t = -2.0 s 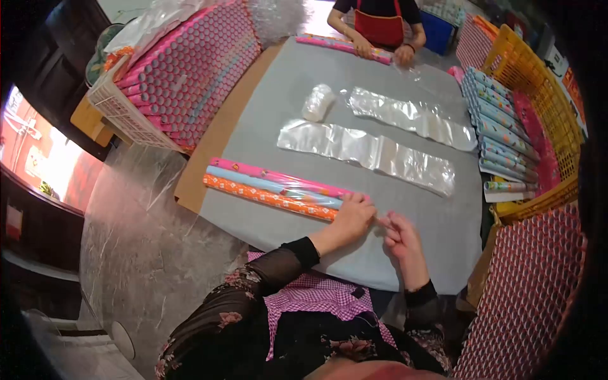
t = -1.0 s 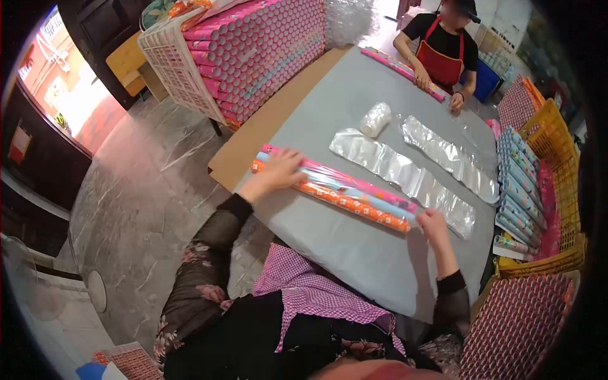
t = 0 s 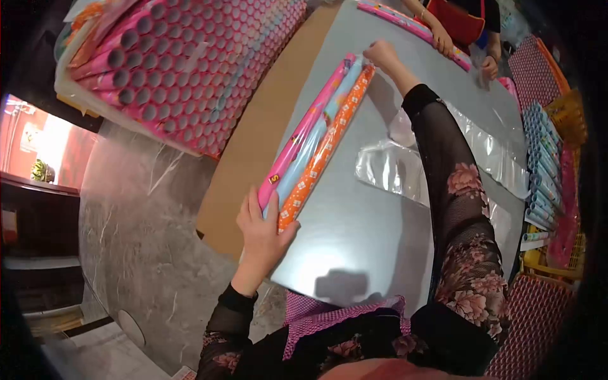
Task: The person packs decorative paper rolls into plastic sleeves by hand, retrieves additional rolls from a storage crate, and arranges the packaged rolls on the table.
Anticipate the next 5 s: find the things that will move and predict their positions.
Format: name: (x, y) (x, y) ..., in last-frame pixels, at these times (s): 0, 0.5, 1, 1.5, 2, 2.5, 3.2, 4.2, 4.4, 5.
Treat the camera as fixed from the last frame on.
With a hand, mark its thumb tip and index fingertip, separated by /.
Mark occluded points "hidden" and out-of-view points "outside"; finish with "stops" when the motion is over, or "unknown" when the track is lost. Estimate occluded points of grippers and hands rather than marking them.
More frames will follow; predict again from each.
sleeved bundle of pink, blue and orange rolls: (315, 137) (324, 111) (326, 93) (324, 95) stops
pink paper roll with loose white strip: (202, 47) (202, 47) (202, 47) (202, 47) (202, 47) (190, 64) (172, 92) (186, 88) stops
left hand: (295, 225)/(274, 193) (321, 194)/(310, 157) (320, 188)/(311, 151) (324, 188)/(312, 149) (262, 121)/(258, 108) (207, 46)/(207, 42) (180, 121)/(180, 104) (227, 126)/(226, 107) (225, 127)/(224, 105) (225, 135)/(219, 105)
right hand: (364, 50)/(368, 52) (356, 47)/(353, 40) (375, 34)/(368, 23) (453, 224)/(447, 215) (407, 296)/(404, 292) (407, 294)/(404, 293) (407, 293)/(403, 292) (407, 293)/(403, 291) (407, 293)/(404, 291) (268, 127)/(268, 125)

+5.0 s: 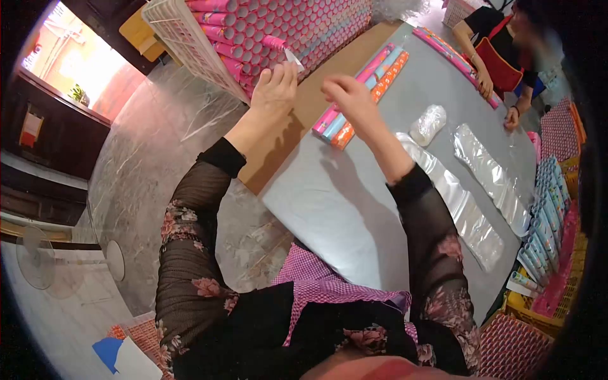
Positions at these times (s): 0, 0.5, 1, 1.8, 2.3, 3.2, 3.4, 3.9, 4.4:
left hand: (288, 86)/(292, 63) (291, 82)/(292, 64) (286, 51)/(289, 38) (285, 52)/(286, 39) (284, 52)/(280, 34) (263, 62)/(271, 41) (267, 61)/(275, 41) (306, 106)/(309, 101) (223, 8)/outside
right hand: (324, 82)/(322, 84) (300, 58)/(298, 62) (305, 56)/(303, 60) (310, 55)/(311, 58) (356, 78)/(348, 81) (360, 232)/(354, 233) (360, 240)/(354, 240) (360, 242)/(358, 239) (365, 253)/(363, 250)

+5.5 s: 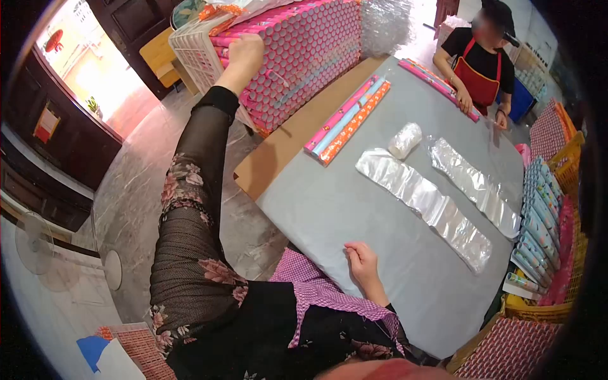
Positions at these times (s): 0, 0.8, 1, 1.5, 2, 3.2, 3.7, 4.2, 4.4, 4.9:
pink cartoon-print paper roll: (233, 41) (249, 44) (258, 45) (341, 125) (379, 225) (440, 286) (436, 283) stops
left hand: (253, 49)/(251, 43) (262, 53)/(262, 37) (273, 53)/(275, 39) (401, 192)/(403, 188) (387, 252)/(391, 239) (393, 251)/(403, 246) (447, 259)/(456, 249) (487, 260)/(486, 256) (492, 239)/(489, 238) (481, 209)/(472, 207)
right hand: (350, 249)/(347, 246) (350, 249)/(347, 247) (353, 250)/(350, 247) (406, 212)/(424, 176) (429, 287)/(436, 272) (417, 282)/(429, 265) (418, 273)/(421, 269) (415, 277)/(415, 270) (418, 274)/(422, 265) (415, 275)/(423, 263)

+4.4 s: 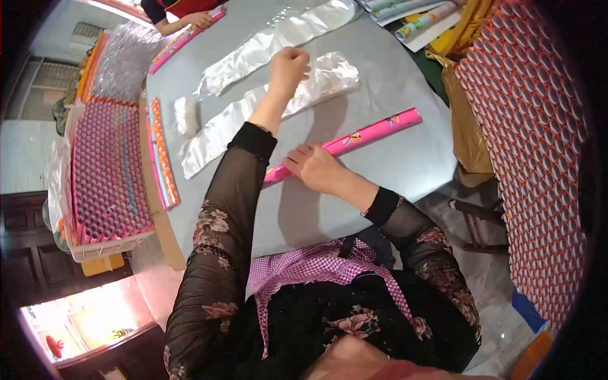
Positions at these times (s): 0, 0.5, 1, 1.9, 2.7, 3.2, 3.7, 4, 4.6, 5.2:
pink cartoon-print paper roll: (333, 148) (319, 154) (319, 154) (311, 160) (307, 158) (308, 157) (301, 161) stops
clear plastic sleeve: (266, 103) (247, 106) (259, 73) (24, 226) (148, 259) (170, 241) (183, 230) stops
left hand: (307, 54)/(307, 56) (226, 81)/(223, 92) (258, 47)/(256, 51) (28, 258)/(21, 251) (103, 302)/(98, 296) (122, 231)/(118, 232) (245, 207)/(229, 191) (225, 200)/(220, 186) (80, 351)/(44, 289) (53, 174)/(57, 126)

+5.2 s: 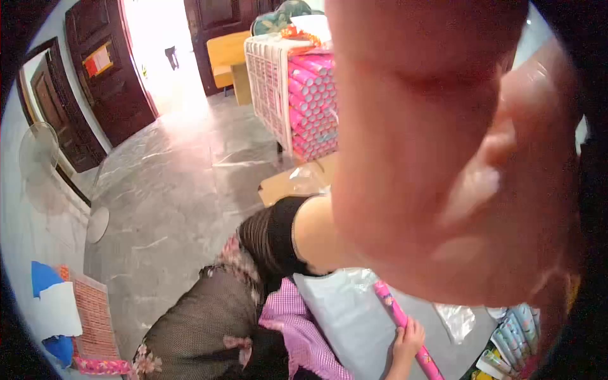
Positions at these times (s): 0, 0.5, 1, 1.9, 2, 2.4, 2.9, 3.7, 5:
clear plastic sleeve: (330, 224) (330, 224) (330, 224) (349, 225) (350, 221) (356, 213) (353, 216) (348, 210) (339, 212)
left hand: (488, 146)/(494, 129) (467, 149)/(504, 139) (391, 190)/(486, 170) (353, 202)/(337, 179) (355, 200)/(340, 177) (361, 188)/(346, 166) (352, 223)/(351, 202) (368, 294)/(378, 282) (372, 287)/(377, 281)
right hand: (401, 331)/(411, 320) (403, 329)/(411, 318) (400, 327)/(410, 316) (400, 328)/(411, 317) (400, 328)/(410, 317) (399, 329)/(410, 318) (400, 328)/(410, 317) (396, 321)/(403, 309) (402, 314)/(410, 300)

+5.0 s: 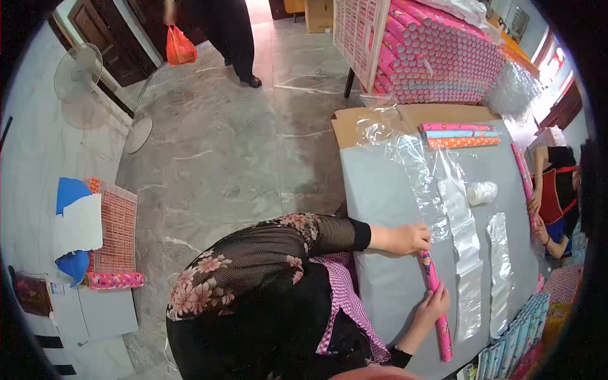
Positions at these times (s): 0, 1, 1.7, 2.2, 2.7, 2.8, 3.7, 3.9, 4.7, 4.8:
red plastic bag: (181, 47) (181, 47) (181, 47) (181, 47) (181, 47) (290, 175) (269, 197) (261, 203) (271, 152) (270, 139)
left hand: (420, 255)/(426, 251) (419, 253)/(424, 250) (421, 255)/(425, 251) (421, 253)/(430, 245) (275, 182)/(272, 173) (276, 169)/(272, 159) (254, 172)/(262, 168) (242, 173)/(250, 175) (261, 93)/(261, 107) (262, 64)/(261, 78)

